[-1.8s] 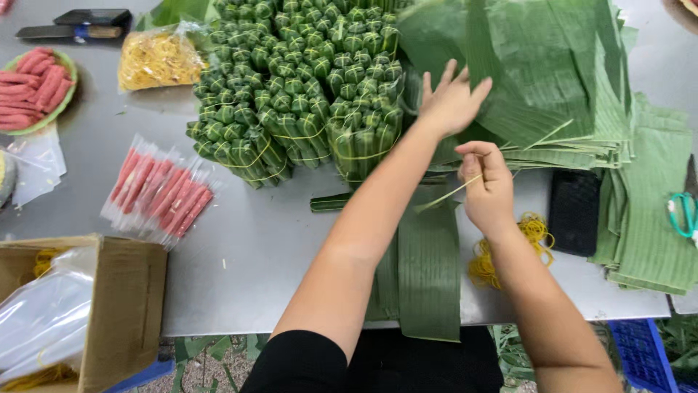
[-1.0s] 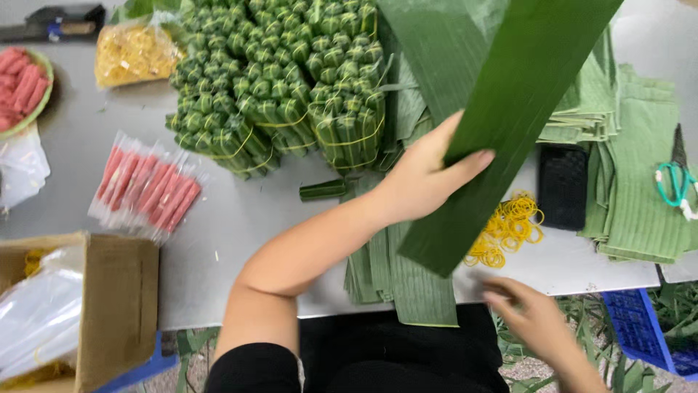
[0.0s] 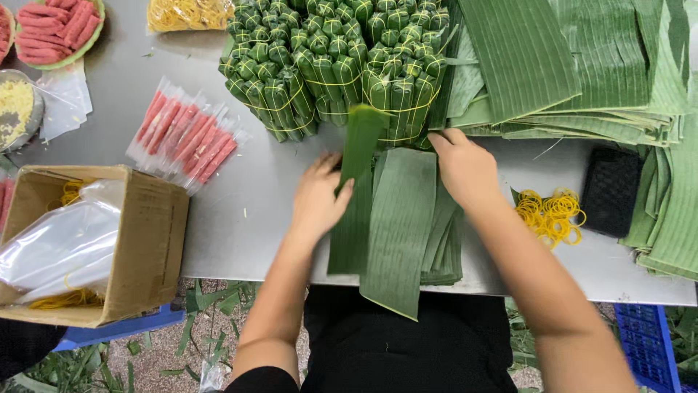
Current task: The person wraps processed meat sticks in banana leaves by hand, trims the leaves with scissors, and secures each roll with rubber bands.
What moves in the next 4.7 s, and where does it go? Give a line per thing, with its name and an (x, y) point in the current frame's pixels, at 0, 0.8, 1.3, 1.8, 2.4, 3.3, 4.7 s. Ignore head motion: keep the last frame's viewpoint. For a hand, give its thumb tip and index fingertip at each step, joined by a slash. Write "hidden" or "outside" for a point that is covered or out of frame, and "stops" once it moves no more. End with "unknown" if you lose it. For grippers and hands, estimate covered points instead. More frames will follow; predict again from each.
dark green banana leaf strip: (356, 191) (292, 177) (377, 261) (419, 240) (520, 188) (422, 200) (423, 206)
pale green banana leaf strip: (399, 233) (380, 243) (364, 198) (372, 230) (428, 221) (409, 245) (414, 254)
bunch of plastic-wrapped meat sticks: (185, 136) (185, 136) (185, 136) (185, 136) (185, 136) (197, 134) (236, 187)
left hand: (351, 183)/(349, 172) (294, 176)/(297, 188) (373, 221)/(393, 221) (365, 259)/(344, 229) (401, 239)/(410, 227) (169, 86)/(139, 78) (287, 205)/(281, 192)
right hand: (446, 155)/(434, 139) (358, 194)/(350, 164) (392, 288)/(376, 246) (450, 222)/(448, 215) (560, 202)/(559, 190) (416, 243)/(404, 225) (418, 246)/(407, 225)

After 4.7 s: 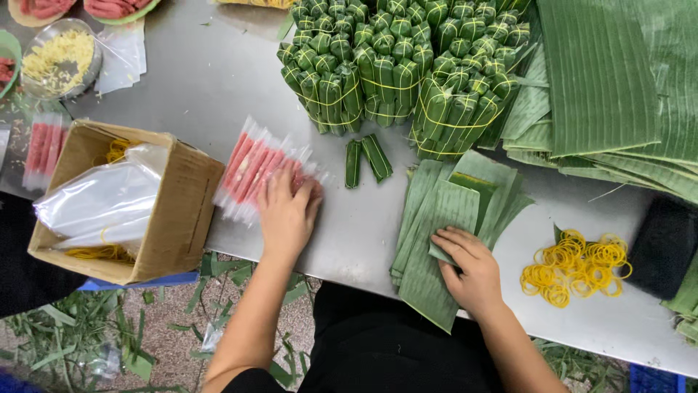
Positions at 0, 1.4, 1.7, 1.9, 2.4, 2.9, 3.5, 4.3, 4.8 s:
dark green banana leaf strip: (455, 218) (460, 212) (465, 211) (464, 211) (467, 208) (470, 198) (455, 263) (454, 258) (458, 241)
pale green banana leaf strip: (438, 267) (456, 268) (456, 268) (456, 268) (456, 268) (459, 260) (460, 252) (466, 244) (466, 236)
wide banana leaf piece: hidden (499, 169) (499, 169) (499, 169) (499, 169) (499, 169) (499, 169) (499, 169) (465, 202)
left hand: (314, 198)/(309, 185) (437, 227)/(427, 230) (446, 255)/(449, 237) (450, 244)/(454, 232) (458, 232)/(458, 219) (451, 236)/(454, 227) (439, 275)/(451, 268) (444, 268)/(446, 254) (445, 251)/(447, 239)
right hand: (443, 259)/(435, 237) (482, 243)/(486, 255) (465, 260)/(470, 242) (468, 256)/(470, 237) (472, 239)/(475, 225) (476, 225)/(473, 205) (467, 292)/(464, 261) (457, 272)/(460, 253) (462, 254)/(465, 235)

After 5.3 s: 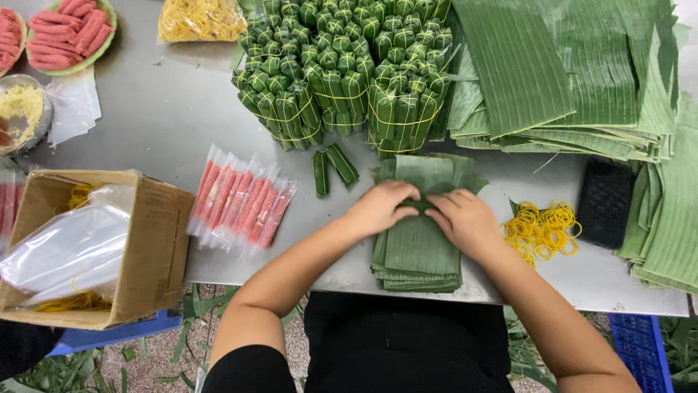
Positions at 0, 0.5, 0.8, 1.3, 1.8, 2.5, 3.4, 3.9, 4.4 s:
dark green banana leaf strip: (420, 205) (424, 175) (437, 222) (430, 220) (461, 227) (449, 242) (456, 240) (468, 258) (460, 246)
black smartphone: (604, 204) (604, 204) (604, 204) (604, 204) (604, 204) (604, 204) (604, 204) (604, 204) (617, 191)
left hand: (418, 214)/(418, 199) (423, 187)/(424, 165) (445, 228)/(449, 205) (449, 226)/(444, 211) (448, 253)/(457, 186) (440, 242)/(458, 215) (433, 260)/(467, 217) (455, 288)/(469, 222) (457, 287)/(454, 207)
right hand: (429, 216)/(430, 200) (434, 191)/(436, 166) (451, 218)/(443, 183) (430, 261)/(428, 220) (456, 259)/(467, 198) (444, 246)/(441, 229) (468, 227)/(456, 220) (482, 230)/(468, 222) (569, 224)/(573, 226)

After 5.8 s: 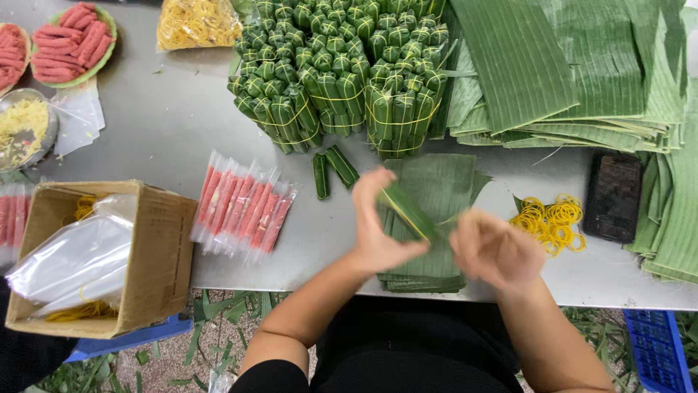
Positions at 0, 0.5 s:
dark green banana leaf strip: (408, 212) (430, 213)
yellow rubber band: (438, 224) (425, 213)
left hand: (415, 229)/(379, 179) (445, 255)/(426, 178)
right hand: (468, 248)/(445, 223) (442, 240)/(430, 217)

